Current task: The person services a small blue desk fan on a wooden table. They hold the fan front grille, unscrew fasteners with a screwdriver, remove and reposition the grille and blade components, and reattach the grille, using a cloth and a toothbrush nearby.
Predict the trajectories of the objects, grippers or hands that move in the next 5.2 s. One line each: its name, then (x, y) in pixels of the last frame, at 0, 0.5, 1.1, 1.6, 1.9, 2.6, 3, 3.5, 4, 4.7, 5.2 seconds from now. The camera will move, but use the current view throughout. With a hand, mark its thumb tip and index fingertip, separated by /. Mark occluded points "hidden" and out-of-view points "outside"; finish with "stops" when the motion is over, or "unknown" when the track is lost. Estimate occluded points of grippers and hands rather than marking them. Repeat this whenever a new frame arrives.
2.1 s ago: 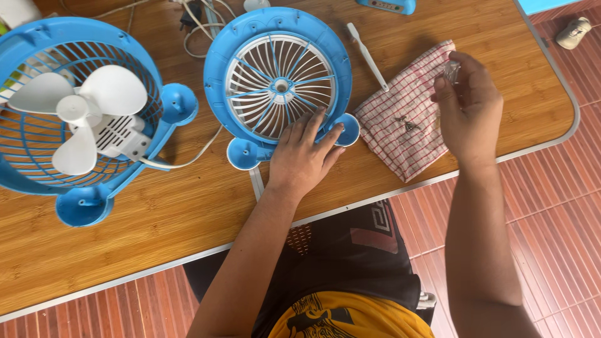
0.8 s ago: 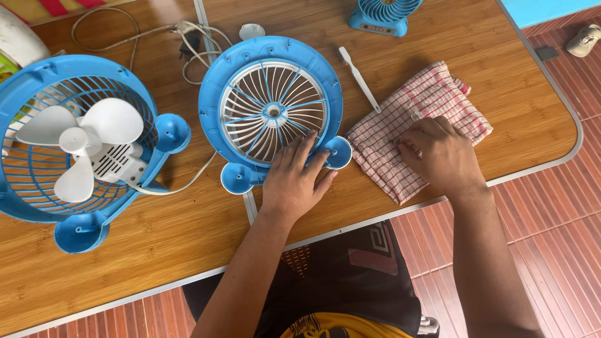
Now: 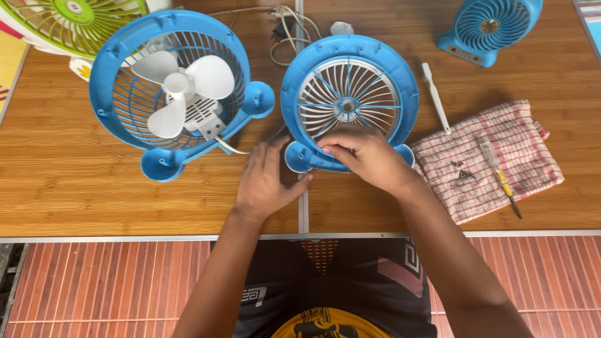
clear and yellow screwdriver: (501, 176) (501, 176) (501, 176) (501, 176) (501, 176) (501, 176) (501, 176) (514, 165) (461, 131) (330, 129) (325, 134)
left hand: (309, 177)/(287, 134) (310, 176)/(291, 138) (312, 175)/(291, 139) (312, 175)/(292, 139) (312, 173)/(295, 139) (317, 181)/(291, 136) (393, 188)/(394, 156) (441, 192)/(442, 159) (360, 172)/(357, 146) (297, 165)/(291, 146) (297, 162)/(296, 152)
right hand: (326, 149)/(320, 142) (307, 159)/(296, 142) (307, 159)/(299, 148) (306, 164)/(299, 153) (309, 163)/(299, 148) (347, 134)/(347, 113) (491, 160)/(506, 144) (509, 165)/(520, 169) (450, 133)/(498, 106) (329, 127)/(362, 91) (325, 134)/(354, 99)

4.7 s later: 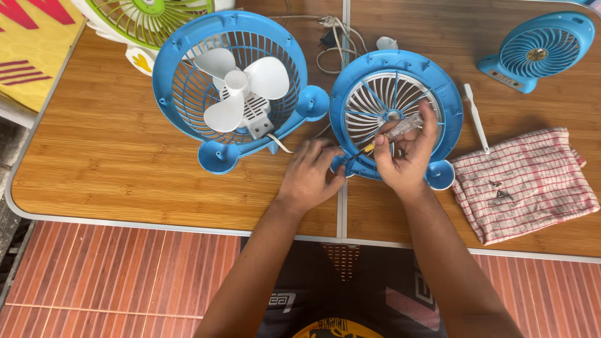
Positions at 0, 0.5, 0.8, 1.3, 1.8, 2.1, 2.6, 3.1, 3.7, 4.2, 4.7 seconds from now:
clear and yellow screwdriver: (386, 138) (379, 143) (377, 142) (373, 142) (362, 142) (357, 144) (357, 144) (354, 146) (367, 151) (362, 150) (360, 144)
left hand: (341, 170)/(339, 152) (342, 168)/(342, 158) (342, 167)/(344, 157) (344, 167)/(342, 159) (351, 179)/(343, 148) stops
right hand: (380, 136)/(422, 105) (374, 143)/(413, 112) (371, 144)/(408, 112) (365, 144)/(401, 109) (355, 153)/(374, 114) (347, 157)/(358, 117) (344, 159)/(350, 122) (358, 156)/(359, 130) (353, 162)/(361, 135) (350, 157)/(359, 128) (352, 155)/(360, 124)

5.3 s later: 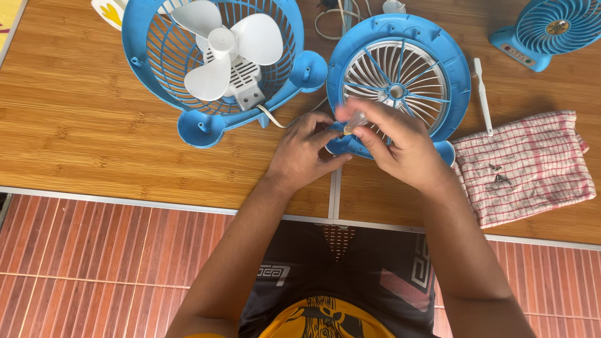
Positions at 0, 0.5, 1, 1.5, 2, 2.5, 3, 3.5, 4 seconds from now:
clear and yellow screwdriver: (351, 126) (362, 117) (365, 120) (370, 115) (367, 120) (369, 119) (486, 94) (527, 145) (523, 166)
right hand: (352, 131)/(353, 100) (360, 120)/(368, 85) (350, 115)/(369, 75) (356, 114)/(388, 74) (347, 124)/(385, 82) (348, 123)/(385, 90) (472, 100)/(504, 74) (521, 151)/(534, 134) (413, 154)/(436, 129)

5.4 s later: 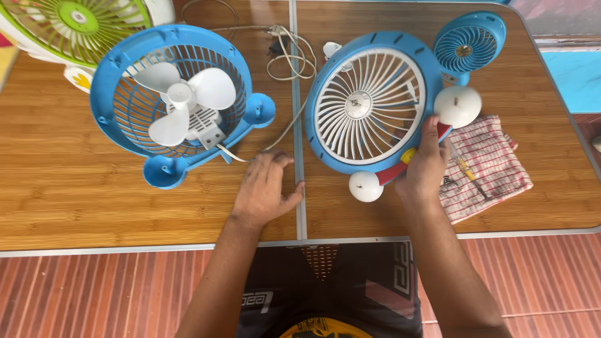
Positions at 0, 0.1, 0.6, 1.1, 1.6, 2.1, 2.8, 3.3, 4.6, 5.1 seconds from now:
blue and white front fan grille: (370, 106) (361, 115) (331, 138) (328, 140) (330, 132) stops
white eyes piece with red nose: (332, 51) (332, 51) (332, 51) (332, 51) (332, 51) (332, 51) (354, 54) (342, 82) (349, 110) (352, 112)
left hand: (298, 183)/(287, 160) (301, 185)/(290, 159) (316, 203)/(306, 153) (317, 201)/(303, 155) (312, 189)/(300, 148) (326, 138)/(292, 108) (328, 141)/(298, 105) (315, 128)/(277, 107) (328, 136)/(289, 109) (327, 136)/(283, 111)
right hand: (435, 120)/(423, 111) (426, 126)/(410, 116) (381, 163)/(379, 195) (380, 169)/(381, 200) (370, 148)/(381, 149) (338, 82)/(346, 66) (370, 50)/(370, 48) (360, 78)/(354, 82) (348, 93)/(353, 81) (365, 127)/(347, 110)

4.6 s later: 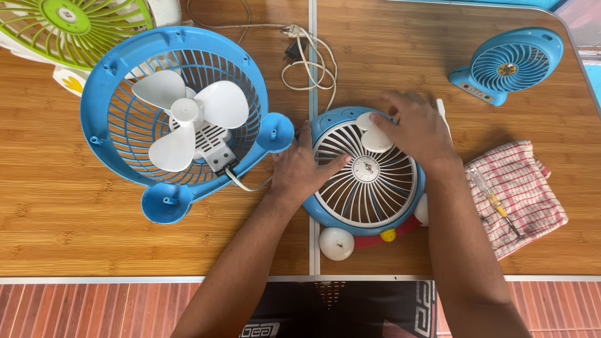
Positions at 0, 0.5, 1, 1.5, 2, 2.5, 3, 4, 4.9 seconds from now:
blue and white front fan grille: (363, 173) (363, 173) (363, 173) (363, 173) (363, 173) (363, 173) (371, 174) (513, 185) (383, 230)
white eyes piece with red nose: (375, 132) (378, 135) (343, 108) (333, 116) (332, 123) (346, 121) (346, 121) (414, 71) hidden
left hand: (349, 159)/(306, 125) (348, 159)/(299, 126) (349, 159)/(301, 130) (349, 160)/(306, 136) (349, 158)/(302, 125) (350, 156)/(320, 116) (347, 159)/(321, 118) (434, 116)/(380, 55) (299, 134)/(287, 106)
right hand: (375, 113)/(381, 99) (391, 152)/(372, 131) (358, 114)/(352, 105) (352, 125)/(342, 115) (341, 134)/(333, 123) (371, 103)/(382, 95) (374, 105)/(398, 116) (466, 83)/(493, 86) (359, 139)/(386, 93)

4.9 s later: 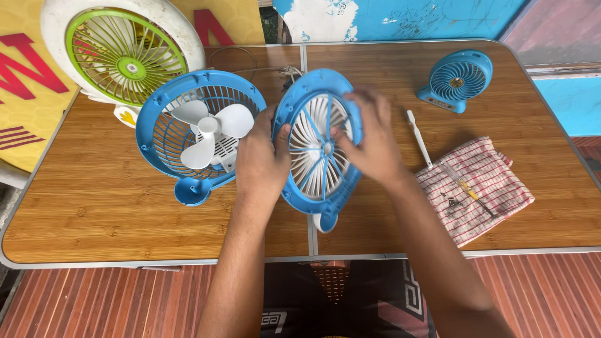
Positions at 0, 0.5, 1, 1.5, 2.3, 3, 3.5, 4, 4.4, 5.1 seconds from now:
blue and white front fan grille: (319, 146) (328, 179) (350, 180) (350, 181) (359, 193) (361, 196) (361, 198) stops
left hand: (286, 127)/(277, 110) (298, 133)/(292, 120) (346, 143)/(332, 113) (356, 155)/(334, 122) (367, 161)/(347, 128) (371, 163)/(350, 130) (362, 161)/(347, 128) (358, 164)/(341, 133) stops
right hand: (332, 132)/(346, 96) (346, 121)/(342, 108) (364, 124)/(359, 123) (363, 127)/(362, 122) (464, 201)/(462, 189) (467, 201)/(468, 196) (393, 140)/(391, 133) (369, 150)/(364, 143) (372, 150)/(365, 142) (367, 154)/(363, 145)

